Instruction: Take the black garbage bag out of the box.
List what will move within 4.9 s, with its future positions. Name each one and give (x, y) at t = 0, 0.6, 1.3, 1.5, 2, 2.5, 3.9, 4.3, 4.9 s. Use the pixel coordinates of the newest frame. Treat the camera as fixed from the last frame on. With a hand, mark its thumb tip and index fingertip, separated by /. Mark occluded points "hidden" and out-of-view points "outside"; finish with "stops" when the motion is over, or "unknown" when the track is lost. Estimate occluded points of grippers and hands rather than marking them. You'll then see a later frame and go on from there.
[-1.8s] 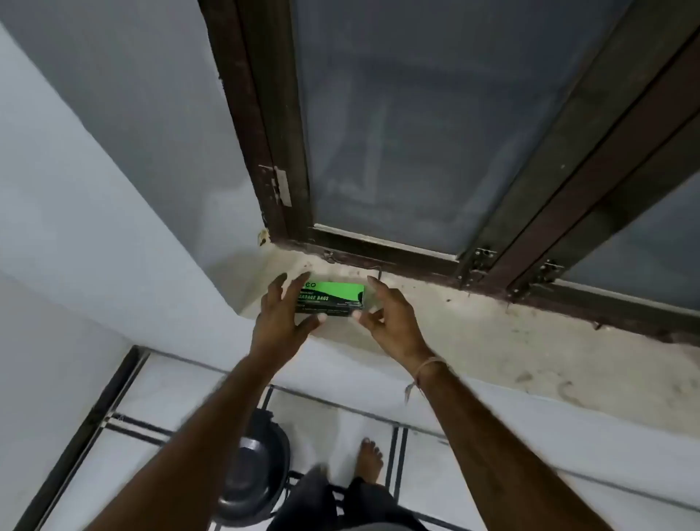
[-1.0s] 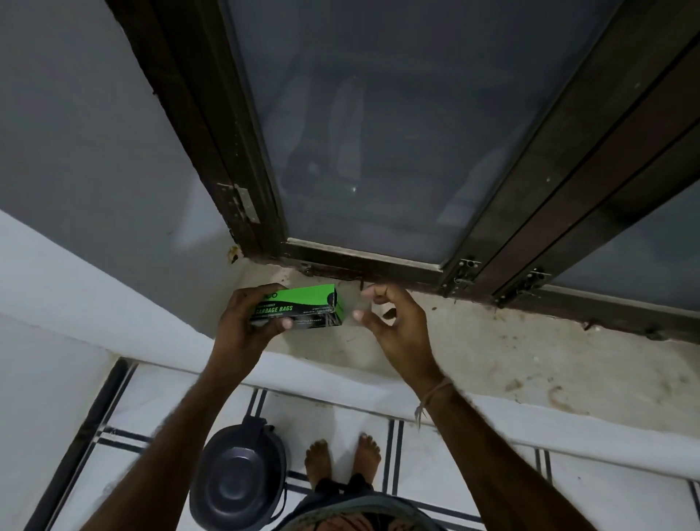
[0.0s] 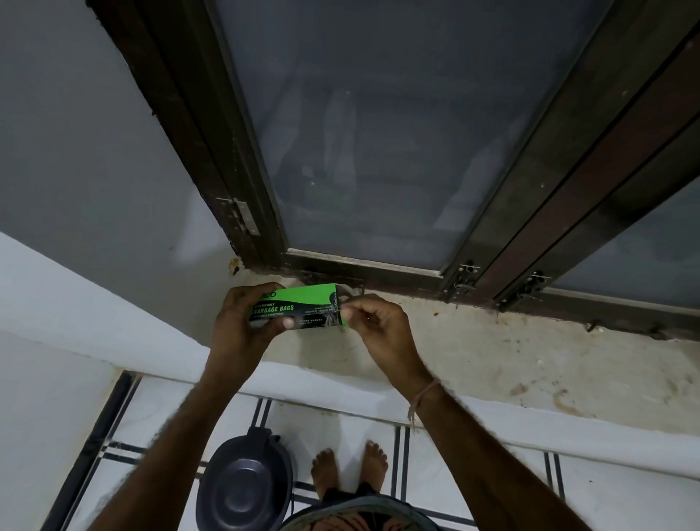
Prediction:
roll of black garbage bags: hidden hidden (350, 312) (368, 318) (365, 311) (361, 338) (334, 356) (331, 348) (327, 347)
black garbage bag: hidden hidden hidden hidden hidden hidden (364, 358) (362, 346) (360, 344)
left hand: (289, 323)/(278, 290) (298, 313)/(290, 279) (289, 313)/(285, 283) (294, 324)/(291, 296) (331, 302)/(322, 289) (344, 311)/(351, 299) (329, 314)/(353, 316) (320, 316)/(351, 317) (322, 317)/(349, 318)
right hand: (345, 312)/(341, 307) (337, 313)/(348, 283) (360, 313)/(357, 305) (378, 322)/(378, 314) (372, 320)/(377, 316) (359, 309)/(358, 327) (345, 313)/(337, 319) (376, 306)/(357, 310) (374, 303)/(356, 310)

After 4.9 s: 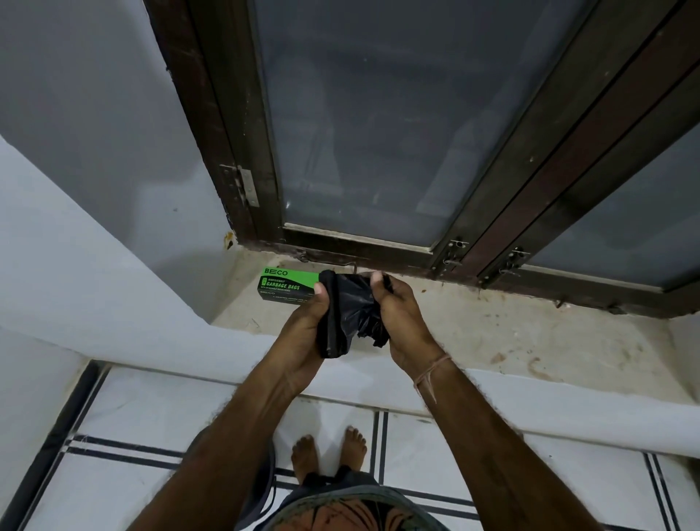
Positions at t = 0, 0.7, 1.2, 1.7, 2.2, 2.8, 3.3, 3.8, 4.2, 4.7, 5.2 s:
roll of black garbage bags: (328, 314) (324, 314) (320, 316) (325, 318) (326, 312) (324, 316) (317, 303) (306, 299) (329, 290) (371, 287) (373, 292)
black garbage bag: (360, 311) (353, 309) (353, 310) (361, 324) (359, 310) (362, 321) (365, 310) (389, 324) (372, 347) (395, 335) (398, 328)
left hand: (324, 285)/(349, 287) (317, 280)/(342, 282) (314, 283)/(341, 285) (322, 284)/(339, 285) (325, 283)/(346, 282) (332, 291)/(344, 288) (319, 287)/(339, 282) (288, 275)/(311, 270) (309, 272)/(313, 269) (319, 295)/(296, 261) (311, 298)/(297, 266)
right hand: (373, 273)/(355, 280) (364, 271)/(349, 277) (365, 277)/(355, 279) (342, 291)/(342, 307) (364, 278)/(354, 280) (348, 287)/(344, 305) (386, 262)/(376, 281) (396, 260)/(385, 300) (343, 299)/(336, 288) (388, 285)/(381, 282) (387, 286)/(382, 281)

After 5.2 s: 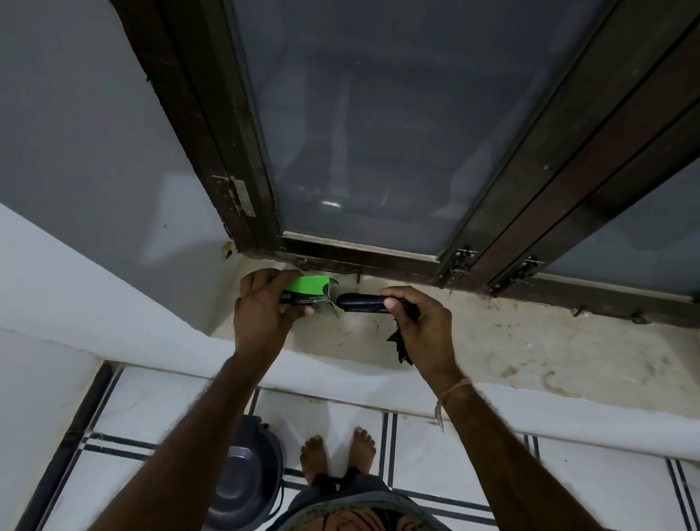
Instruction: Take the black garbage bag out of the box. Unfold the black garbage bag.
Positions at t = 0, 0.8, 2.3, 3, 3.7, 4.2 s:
green and black garbage bag box: (293, 290) (306, 297) (313, 306) (300, 304) (293, 312) (293, 312)
black garbage bag: (401, 343) (379, 342) (393, 334) (371, 348) (333, 395) (291, 519)
left hand: (311, 309)/(297, 276) (323, 314)/(307, 281) (321, 323)/(312, 288) (311, 324)/(298, 289) (333, 363)/(332, 367) (228, 485)/(239, 507)
right hand: (390, 298)/(385, 292) (363, 291)/(351, 286) (351, 304)/(351, 301) (339, 315)/(336, 290) (339, 325)/(305, 341) (303, 491)/(312, 504)

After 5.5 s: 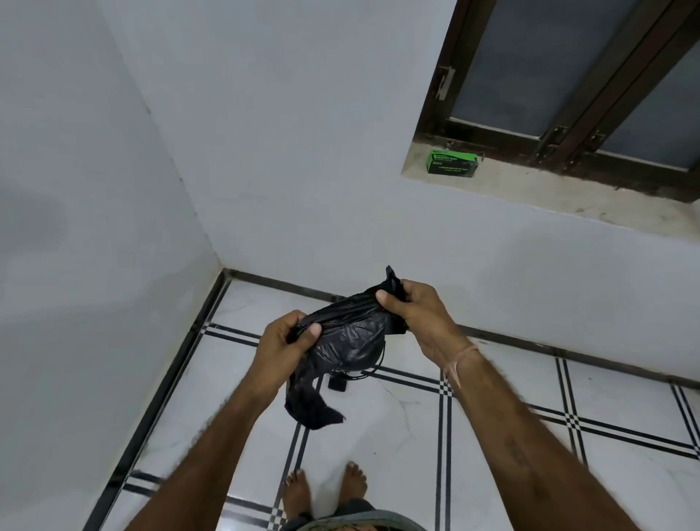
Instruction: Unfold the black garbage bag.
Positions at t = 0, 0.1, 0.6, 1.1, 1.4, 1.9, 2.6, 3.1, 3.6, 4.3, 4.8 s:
black garbage bag: (341, 342) (339, 357) (349, 338) (362, 345) (381, 354) (370, 344) (381, 325) (368, 324) (354, 329) (357, 333) (351, 341)
left hand: (323, 322)/(321, 334) (341, 321)/(342, 327) (346, 296)/(357, 299) (338, 298)/(322, 298) (378, 300)/(377, 306) (328, 303)/(344, 304) (376, 304)/(375, 318) (361, 300)/(368, 311) (330, 303)/(341, 313) (300, 309)/(322, 322) (281, 316)/(306, 319)
right hand: (376, 295)/(376, 296) (363, 301)/(363, 303) (370, 303)/(365, 301) (377, 302)/(383, 313) (371, 299)/(372, 313) (419, 287)/(410, 297) (392, 257)/(397, 265) (374, 288)/(374, 300) (389, 293)/(379, 303) (399, 298)/(398, 304) (399, 304)/(392, 318)

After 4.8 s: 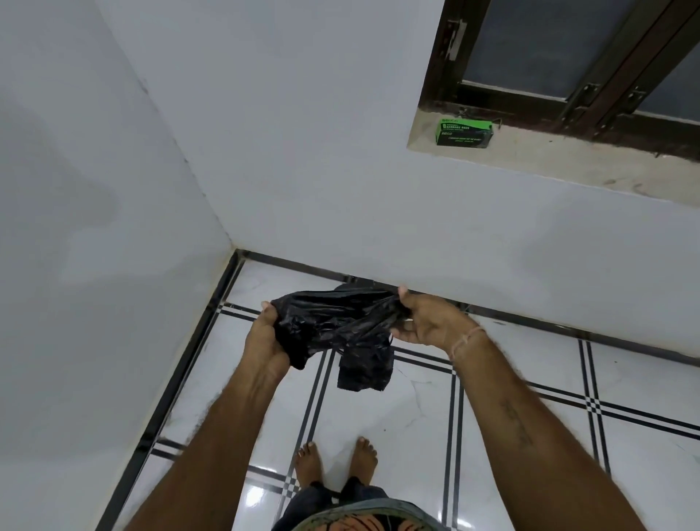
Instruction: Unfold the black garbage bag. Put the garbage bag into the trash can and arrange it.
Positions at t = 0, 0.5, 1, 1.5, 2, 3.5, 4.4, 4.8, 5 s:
black garbage bag: (343, 327) (334, 324) (361, 315) (362, 312) (356, 315) (312, 288) (269, 266) (300, 250) (313, 257)
left hand: (271, 301)/(298, 305) (251, 305)/(274, 301) (284, 315)/(290, 307) (281, 329)/(285, 320) (265, 297)/(296, 300) (249, 277)/(257, 265) (210, 254)/(208, 235) (255, 234)/(250, 216) (274, 249)/(269, 233)
right hand: (395, 288)/(387, 304) (395, 308)/(383, 314) (426, 266)/(401, 278) (430, 269)/(409, 278) (448, 268)/(418, 285) (355, 252)/(349, 244) (344, 228)/(314, 242) (361, 228)/(342, 246) (366, 241)/(348, 250)

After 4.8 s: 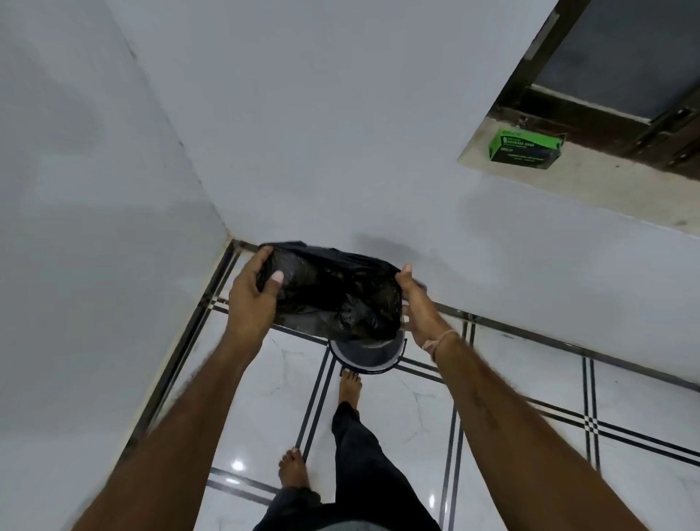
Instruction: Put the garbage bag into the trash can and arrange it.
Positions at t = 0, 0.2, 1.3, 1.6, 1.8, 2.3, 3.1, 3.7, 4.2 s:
black garbage bag: (331, 292) (342, 295) (361, 336) (360, 338) (363, 343) (362, 335) (369, 319) stops
left hand: (278, 273)/(271, 247) (296, 283)/(289, 260) (332, 334)/(326, 325) (358, 315)/(350, 301) (359, 316)/(356, 318) (353, 304)/(351, 302) (349, 293)/(345, 296) (334, 312)/(332, 314) (333, 318)/(332, 323)
right hand: (406, 269)/(380, 286) (405, 277)/(383, 287) (397, 325)/(393, 323) (396, 327)/(394, 320) (397, 326)/(394, 320) (394, 317)/(397, 307) (402, 303)/(397, 314) (405, 331)/(400, 335) (404, 342)/(405, 346)

